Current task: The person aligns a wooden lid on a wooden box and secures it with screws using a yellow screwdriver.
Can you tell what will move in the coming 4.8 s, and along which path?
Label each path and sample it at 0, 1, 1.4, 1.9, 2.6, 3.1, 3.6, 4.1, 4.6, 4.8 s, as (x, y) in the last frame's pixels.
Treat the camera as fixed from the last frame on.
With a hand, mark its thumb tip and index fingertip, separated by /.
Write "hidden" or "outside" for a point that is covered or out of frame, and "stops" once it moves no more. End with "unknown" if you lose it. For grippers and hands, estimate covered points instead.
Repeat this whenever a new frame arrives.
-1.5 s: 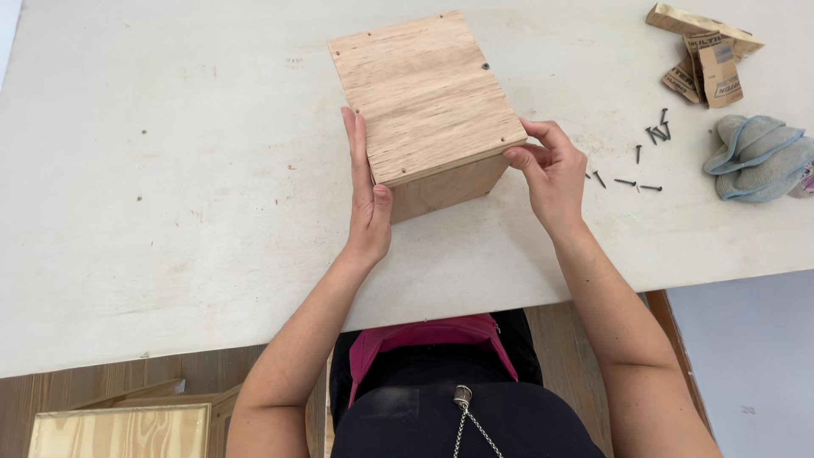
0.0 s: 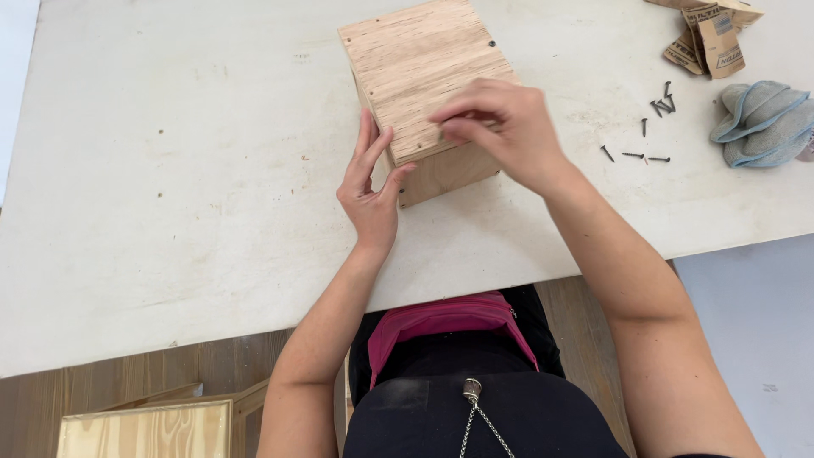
black screw: (440, 132) (423, 135) hidden hidden hidden hidden (425, 136) stops
right hand: (441, 125)/(434, 116) (432, 131)/(434, 128) (425, 131)/(451, 128) (436, 125)/(437, 130) (438, 125)/(438, 132) (413, 130)/(440, 125) (428, 141)/(427, 130) (436, 138)/(421, 120) (435, 126)/(439, 128) (428, 126)/(444, 126)

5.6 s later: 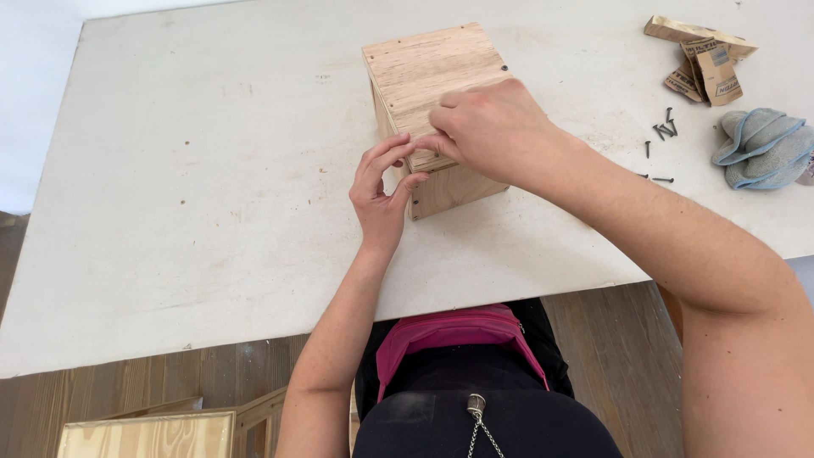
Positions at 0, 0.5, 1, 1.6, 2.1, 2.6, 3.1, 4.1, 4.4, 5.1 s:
right hand: (418, 139)/(461, 135) (447, 152)/(436, 146) (441, 148)/(438, 136) (440, 145)/(438, 151) (422, 146)/(458, 137) (418, 148)/(467, 139) (431, 167)/(449, 134) (453, 129)/(449, 142) (453, 127)/(442, 142) (426, 162)/(457, 140)

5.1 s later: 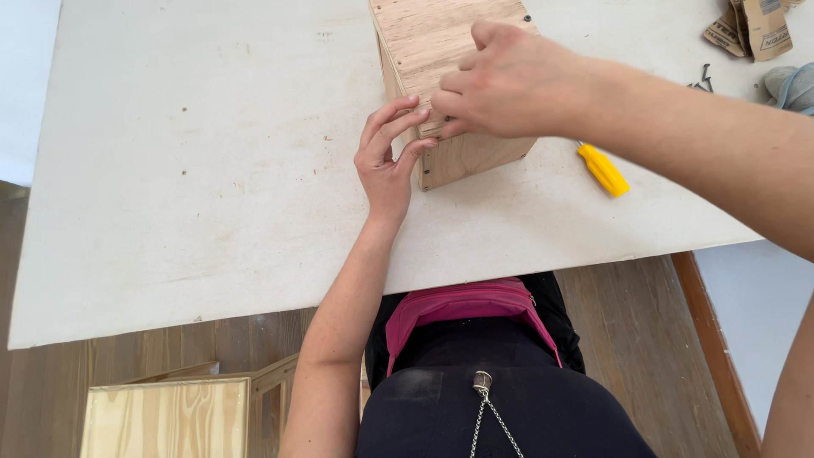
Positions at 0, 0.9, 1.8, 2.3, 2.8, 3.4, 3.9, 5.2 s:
left hand: (431, 132)/(424, 116) (435, 133)/(426, 117) (437, 135)/(427, 116) (439, 135)/(429, 116) (442, 134)/(432, 115) (447, 141)/(438, 119) (444, 139)/(437, 118) (450, 141)/(438, 112)
right hand: (437, 128)/(471, 103) (456, 113)/(452, 108) (457, 115)/(448, 119) (442, 119)/(460, 109) (443, 127)/(457, 102) (447, 122)/(471, 112) (454, 126)/(458, 118) (454, 114)/(460, 113)

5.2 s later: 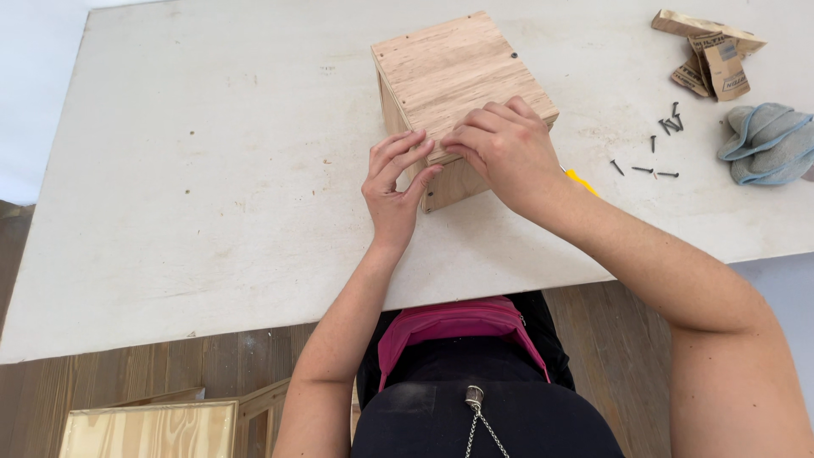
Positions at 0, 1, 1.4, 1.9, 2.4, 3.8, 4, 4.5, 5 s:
right hand: (447, 142)/(452, 142) (450, 140)/(459, 136) (449, 142)/(461, 135) (436, 146)/(472, 137) (441, 139)/(473, 133) (439, 141)/(463, 132) (443, 138)/(476, 133) (445, 136)/(476, 134) (481, 140)/(462, 147)

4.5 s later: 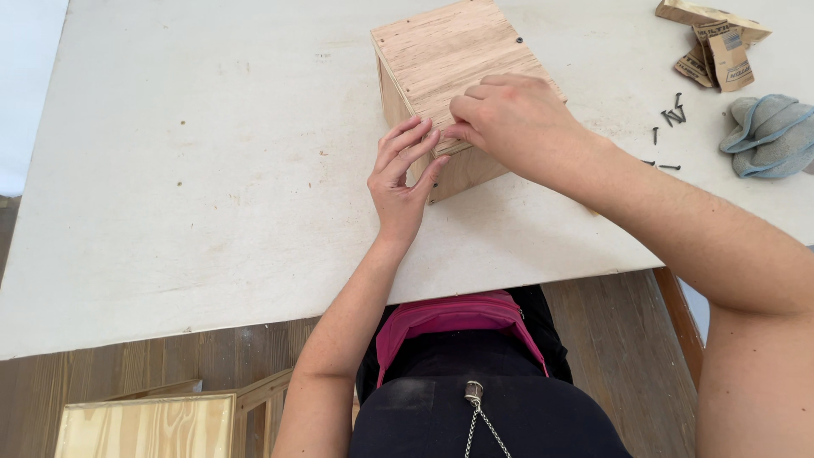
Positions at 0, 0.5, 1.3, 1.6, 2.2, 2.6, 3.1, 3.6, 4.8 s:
right hand: (445, 129)/(478, 126) (483, 133)/(463, 140) (442, 129)/(491, 134) (436, 133)/(480, 133) (446, 140)/(462, 124) (458, 133)/(468, 125) (455, 131)/(466, 130) (449, 132)/(468, 128) (469, 114)/(467, 124)

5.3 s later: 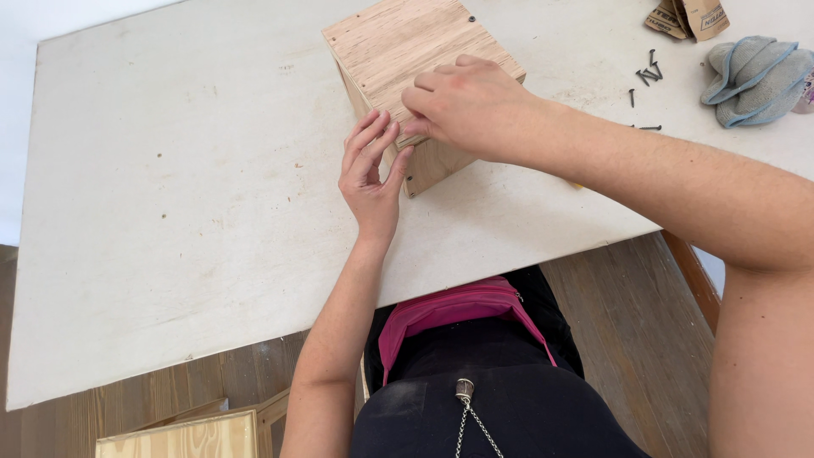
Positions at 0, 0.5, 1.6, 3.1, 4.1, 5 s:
left hand: (408, 148)/(396, 126) (411, 148)/(399, 127) (411, 146)/(404, 127) (413, 148)/(400, 147) (411, 143)/(407, 130) (421, 144)/(409, 134)
right hand: (403, 128)/(434, 113) (420, 140)/(428, 118) (418, 119)/(434, 114) (413, 110)/(433, 108) (416, 118)/(433, 116) (417, 124)/(429, 123)

